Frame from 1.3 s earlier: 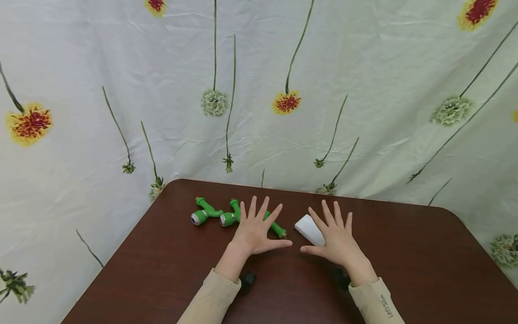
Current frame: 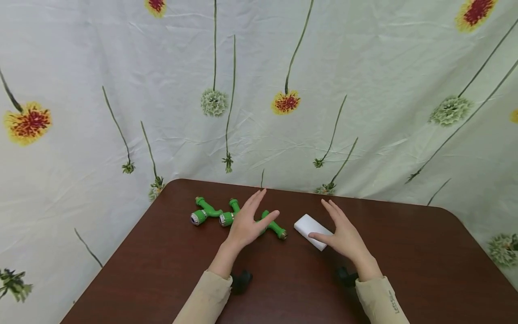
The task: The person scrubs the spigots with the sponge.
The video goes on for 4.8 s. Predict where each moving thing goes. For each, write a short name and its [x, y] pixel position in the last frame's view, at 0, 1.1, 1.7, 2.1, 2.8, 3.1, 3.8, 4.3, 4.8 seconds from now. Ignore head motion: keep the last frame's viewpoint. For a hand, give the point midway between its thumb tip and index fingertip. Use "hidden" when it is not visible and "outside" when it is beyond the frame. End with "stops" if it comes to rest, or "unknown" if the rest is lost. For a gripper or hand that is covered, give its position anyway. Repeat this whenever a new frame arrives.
green plastic spigot: [272, 224] [272, 224] [268, 223] [274, 217] [283, 200] [287, 205] [284, 211] [296, 205] [286, 208]
white rectangular sponge: [312, 231] [312, 231] [313, 231] [317, 223] [319, 201] [312, 200] [301, 204] [321, 191] [305, 201]
left hand: [261, 200] [252, 222] [249, 225] [253, 218] [261, 202] [267, 205] [273, 207] stops
right hand: [305, 217] [306, 225] [307, 231] [311, 225] [315, 205] [309, 206] [300, 209] [317, 199] [303, 208]

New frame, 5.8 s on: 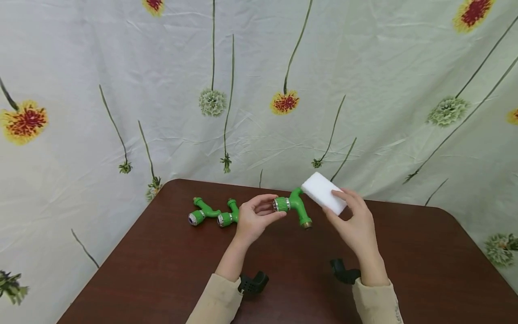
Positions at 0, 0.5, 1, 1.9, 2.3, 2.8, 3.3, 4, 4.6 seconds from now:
green plastic spigot: [293, 203] [291, 202] [284, 201] [288, 198] [287, 199] [282, 199] stops
white rectangular sponge: [324, 193] [325, 198] [310, 208] [321, 203] [320, 202] [316, 203] [312, 201] [309, 199] [306, 198]
right hand: [318, 202] [318, 205] [308, 213] [315, 209] [315, 209] [310, 210] [308, 209] [305, 208] [303, 208]

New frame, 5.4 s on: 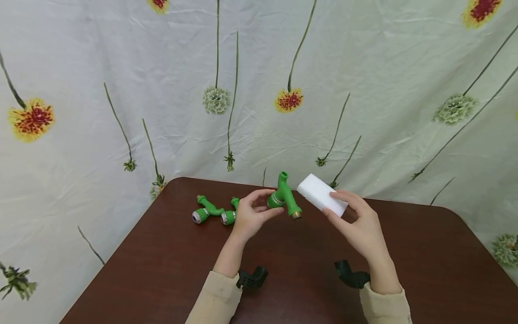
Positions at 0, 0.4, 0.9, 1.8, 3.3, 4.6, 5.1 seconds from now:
white rectangular sponge: [322, 195] [318, 201] [310, 202] [316, 196] [319, 191] stops
right hand: [317, 205] [314, 209] [309, 211] [312, 207] [311, 203] [306, 202] [308, 200]

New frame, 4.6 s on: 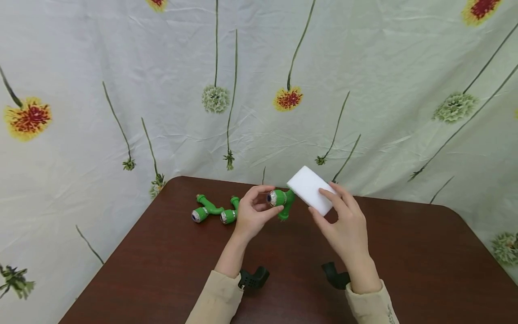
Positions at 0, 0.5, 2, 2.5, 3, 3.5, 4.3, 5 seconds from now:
green plastic spigot: [284, 199] [286, 202] [284, 204] [280, 204] [279, 204] [275, 208] [282, 202] [281, 205]
white rectangular sponge: [312, 191] [315, 188] [305, 194] [301, 197] [300, 196] [297, 201] [308, 194] [310, 195]
right hand: [305, 201] [308, 199] [301, 204] [298, 206] [296, 206] [297, 208] [304, 204] [304, 205]

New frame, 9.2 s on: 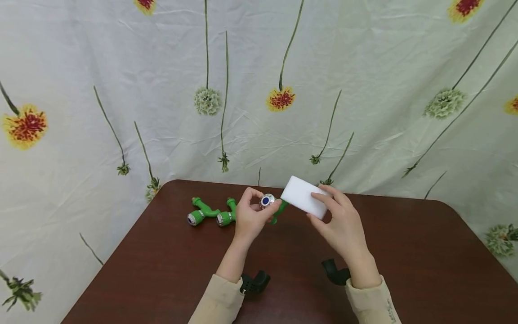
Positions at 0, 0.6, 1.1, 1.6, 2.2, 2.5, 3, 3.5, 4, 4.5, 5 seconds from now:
green plastic spigot: [272, 202] [276, 202] [280, 203] [280, 202] [280, 203] [280, 203] [277, 203] [278, 203] [282, 207] [276, 206] [284, 201]
white rectangular sponge: [305, 197] [309, 191] [308, 194] [309, 191] [292, 205] [309, 194] [309, 196] [308, 195] [307, 196] [297, 199] [305, 192]
left hand: [262, 201] [267, 198] [270, 203] [269, 203] [268, 203] [269, 203] [271, 203] [271, 203] [272, 206] [269, 203] [268, 202]
right hand: [301, 205] [303, 201] [301, 203] [301, 202] [292, 211] [303, 205] [305, 205] [305, 204] [303, 205] [293, 208] [301, 202]

